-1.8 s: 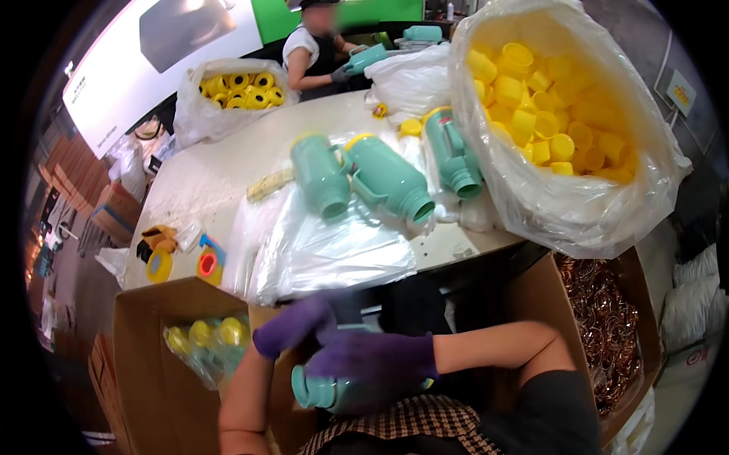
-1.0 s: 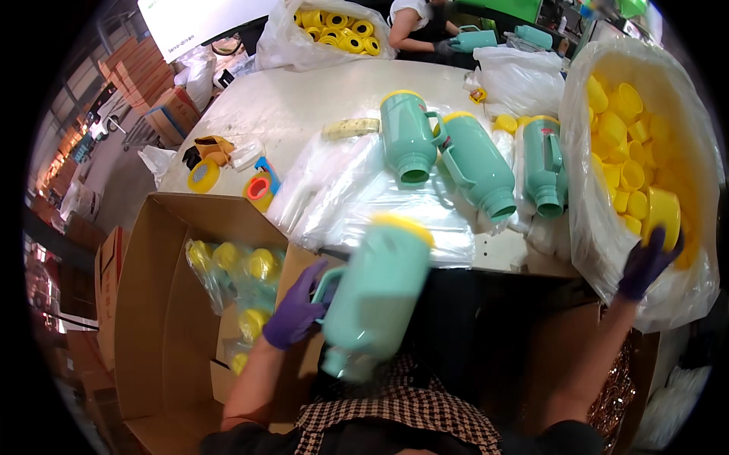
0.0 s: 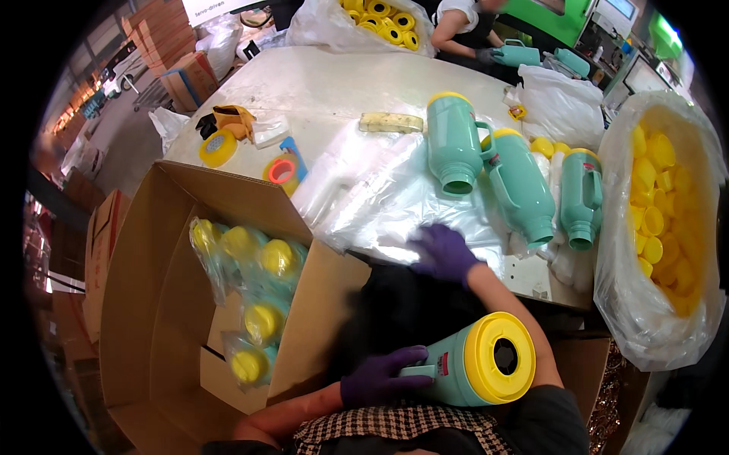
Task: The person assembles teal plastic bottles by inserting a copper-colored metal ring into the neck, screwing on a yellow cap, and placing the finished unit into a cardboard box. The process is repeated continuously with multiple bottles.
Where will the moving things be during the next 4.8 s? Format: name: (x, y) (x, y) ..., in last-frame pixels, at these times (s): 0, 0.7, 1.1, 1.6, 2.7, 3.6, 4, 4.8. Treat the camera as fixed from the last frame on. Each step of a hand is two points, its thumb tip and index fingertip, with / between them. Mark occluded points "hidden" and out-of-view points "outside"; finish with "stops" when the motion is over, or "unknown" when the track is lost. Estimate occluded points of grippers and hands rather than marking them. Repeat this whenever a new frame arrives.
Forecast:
teal bottle with handle: (473, 362) (459, 333) (459, 333) (459, 333) (521, 340) (249, 393) hidden hidden
teal bottle with handle: (519, 187) (519, 187) (519, 187) (519, 187) (519, 187) (534, 193) (496, 338) (437, 339)
clear plastic bag: (427, 216) (423, 221) (426, 217) (447, 246) (523, 340) (246, 390) hidden hidden
left hand: (412, 393)/(426, 368) (400, 311)/(422, 301) (427, 239)/(417, 220) (449, 268)/(447, 235) (434, 361)/(442, 333) (226, 368)/(225, 376) (357, 312)/(371, 238) (436, 293)/(444, 271)
right hand: (415, 263)/(413, 239) (431, 234)/(428, 228) (431, 230)/(424, 214) (444, 245)/(439, 248) (460, 418)/(446, 416) (535, 237)/(571, 223) (534, 319)/(551, 242) (613, 367)/(612, 368)

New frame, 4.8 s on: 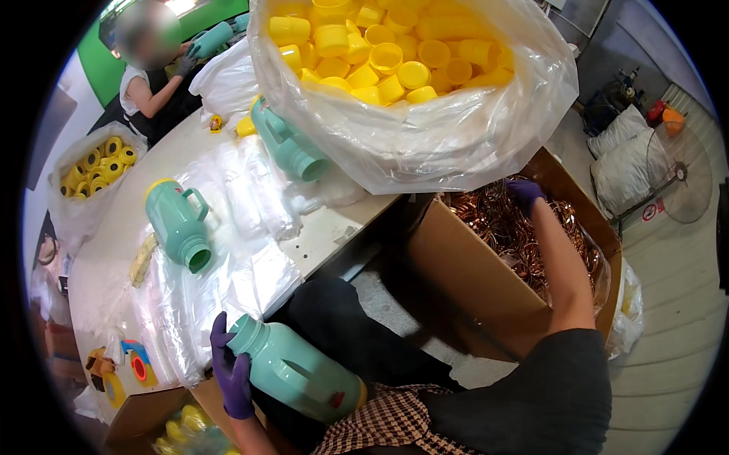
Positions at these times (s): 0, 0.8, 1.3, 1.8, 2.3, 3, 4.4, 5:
teal bottle with handle: (298, 370) (289, 405) (281, 387) (291, 382) (294, 381) (228, 366) (324, 365) (305, 363)
copper ring: hidden (268, 372) (270, 364) (280, 358) (276, 355) (285, 422) hidden hidden
left hand: (244, 356)/(236, 334) (277, 394)/(242, 354) (251, 377)/(243, 352) (288, 389)/(266, 363) (284, 384)/(270, 362) (238, 408)/(224, 385) (327, 413)/(297, 395) (220, 335)/(219, 325)
right hand: (509, 183)/(510, 184) (289, 351)/(272, 329) (286, 339)/(269, 330) (314, 361)/(287, 341) (306, 355)/(289, 338) (374, 103)/(373, 79) (233, 277)/(218, 263) (245, 301)/(224, 284)

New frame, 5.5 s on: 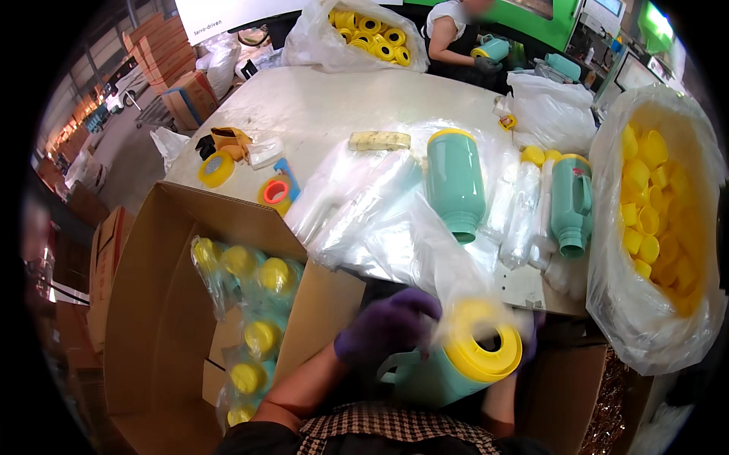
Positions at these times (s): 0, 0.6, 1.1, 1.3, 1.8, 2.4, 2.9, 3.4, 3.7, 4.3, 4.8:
teal bottle with handle: (458, 359) (517, 394) (181, 388) outside hidden hidden hidden hidden hidden hidden hidden
teal bottle with handle: (456, 182) (456, 182) (456, 182) (456, 182) (479, 198) (425, 357) (419, 352) (431, 372) (423, 374) (424, 362) (433, 373)
yellow cap: hidden hidden (195, 445) outside hidden hidden hidden hidden hidden hidden hidden
copper ring: hidden hidden hidden hidden hidden hidden hidden (467, 334) (430, 338) (425, 344) (434, 358)
clear plastic bag: (461, 279) (518, 392) (181, 382) (239, 454) hidden hidden hidden hidden hidden hidden hidden
left hand: (416, 331)/(426, 320) (448, 403)/(458, 374) (169, 404)/(160, 398) (224, 433)/(219, 434) (188, 370)/(180, 363) (435, 305)/(430, 304) (422, 297)/(425, 288) (431, 323)/(437, 285) (419, 350)/(426, 301) (408, 353)/(411, 310) (407, 390)/(423, 360)
right hand: (488, 335)/(492, 317) (453, 423)/(443, 417) (367, 399)/(348, 395) (419, 349)/(410, 336) (493, 233)/(496, 205) (587, 401)/(592, 395) (605, 395)/(608, 394) (482, 372)/(493, 360) (450, 368)/(460, 362) (451, 362)/(451, 343) (461, 371)/(463, 341)

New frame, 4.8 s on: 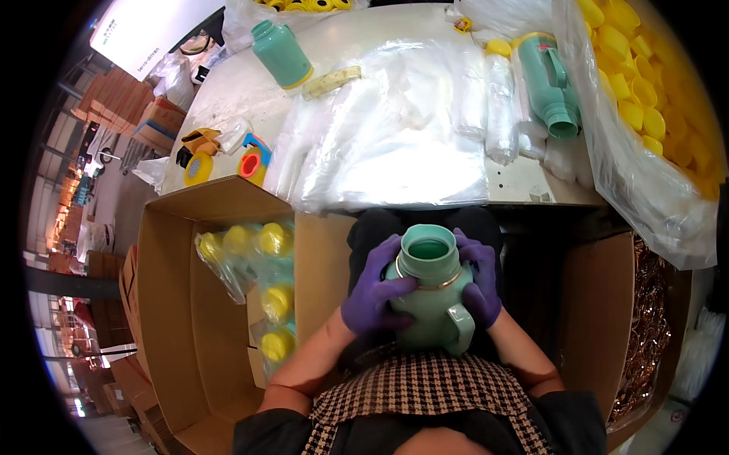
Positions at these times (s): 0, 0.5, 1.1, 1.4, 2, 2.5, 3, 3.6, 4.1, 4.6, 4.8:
teal bottle with handle: (429, 293) (416, 291) (421, 353) (410, 361) (432, 284) (386, 213) (383, 153) (465, 280) (438, 267) stops
yellow cap: hidden hidden hidden hidden hidden (645, 147) (476, 208) hidden hidden hidden hidden
copper ring: (429, 276) (438, 290) (437, 344) (414, 352) (408, 253) (428, 221) (445, 191) hidden hidden hidden hidden
clear plastic bag: hidden hidden hidden hidden hidden hidden hidden (403, 126) (394, 138) (430, 165) (474, 224)
left hand: (413, 319)/(416, 281) (401, 319)/(407, 284) (396, 305)/(396, 272) (399, 312)/(409, 277) (429, 332)/(455, 302) (324, 233)/(321, 185) (397, 218)/(372, 183) (415, 323)/(415, 282) (378, 229)/(375, 211) (369, 244)/(379, 234) (413, 287)/(410, 257)
right hand: (461, 286)/(458, 251) (467, 251)/(457, 242) (468, 301)/(452, 270) (438, 323)/(419, 289) (447, 227)/(444, 204) (644, 152)/(663, 146) (485, 233)/(528, 186) (380, 93)/(368, 67) (402, 169)/(400, 160) (501, 202)/(518, 178) (536, 244)/(554, 218)

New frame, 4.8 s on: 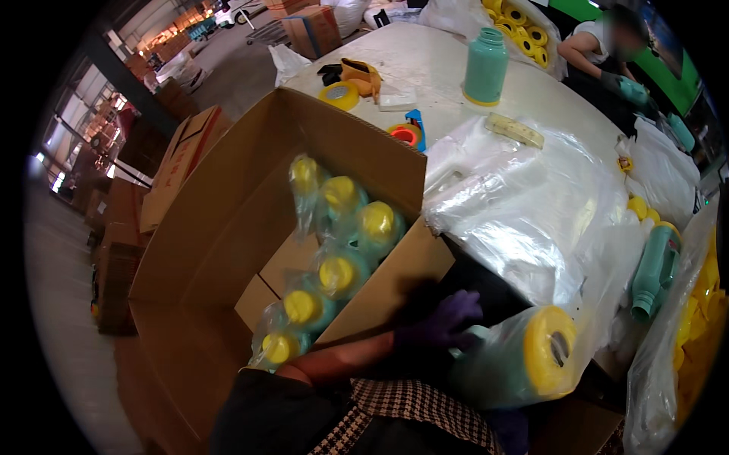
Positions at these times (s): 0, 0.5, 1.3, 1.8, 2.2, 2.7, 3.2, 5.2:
teal bottle with handle: (515, 361) (532, 310) (290, 240) hidden hidden hidden (306, 242) (306, 242)
teal bottle with handle: (655, 268) (655, 268) (657, 265) (538, 392) (519, 367) (511, 369) (511, 378) (515, 354)
yellow cap: hidden (439, 370) (283, 229) hidden hidden hidden (299, 245) (299, 245)
copper ring: hidden hidden hidden hidden hidden (597, 441) (514, 350) (505, 327)
clear plastic bag: (552, 336) (537, 299) (288, 239) hidden hidden hidden (302, 241) (302, 241)
left hand: (475, 349)/(488, 324) (449, 330)/(455, 299) (328, 229)/(325, 227) (529, 340)/(559, 315) (532, 317)/(546, 306) (505, 312)/(509, 296) (509, 335)/(531, 305) (465, 351)/(497, 334)
right hand: (581, 380)/(603, 370) (443, 425)/(433, 416) (650, 305)/(649, 300) (561, 364)/(595, 339) (602, 448)/(608, 446) outside (513, 381)/(518, 371) (494, 368)/(519, 334)

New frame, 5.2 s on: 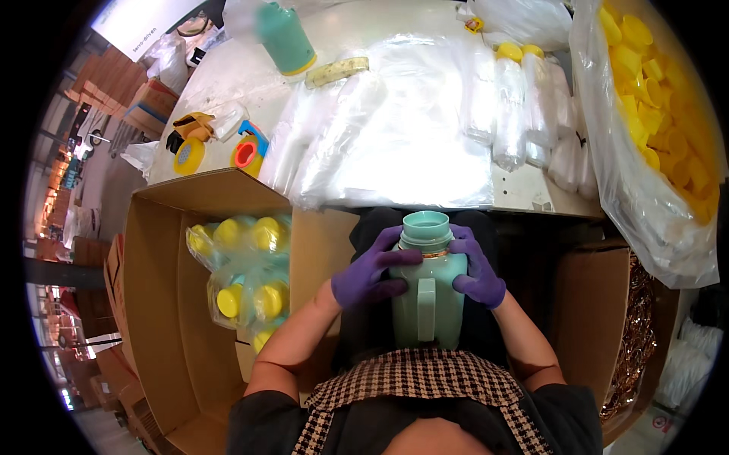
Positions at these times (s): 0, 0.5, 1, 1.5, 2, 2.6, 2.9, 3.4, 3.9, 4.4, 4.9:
teal bottle with handle: (427, 284) (464, 293) (448, 243) (362, 192) (429, 304) (441, 270) (441, 270) (495, 298) (165, 289) (212, 300) (201, 295)
yellow cap: hidden hidden (646, 142) (473, 282) hidden hidden hidden hidden (231, 363) (210, 310) (193, 299)
copper ring: (428, 253) (428, 244) (419, 239) (410, 234) hidden hidden hidden hidden hidden hidden hidden
clear plastic bag: hidden hidden hidden hidden (396, 143) (391, 150) (405, 157) (512, 282) (178, 290) (208, 307) (196, 298)
left hand: (405, 298)/(421, 266) (404, 279)/(416, 244) (364, 207)/(366, 190) (357, 243)/(348, 213) (404, 326)/(401, 306) (374, 234)/(382, 225) (376, 197)/(379, 190) (441, 333)/(447, 295) (188, 327)/(190, 321) (233, 282)/(232, 282) (188, 246)/(184, 244)
right hand: (449, 294)/(447, 250) (445, 279)/(439, 243) (629, 125)/(654, 129) (491, 296)/(530, 212) (448, 205)/(454, 203) (405, 181)/(402, 168) (426, 232)/(423, 218) (462, 322)/(458, 307) (354, 361)/(326, 354) (363, 285)/(343, 287) (366, 279)/(350, 280)

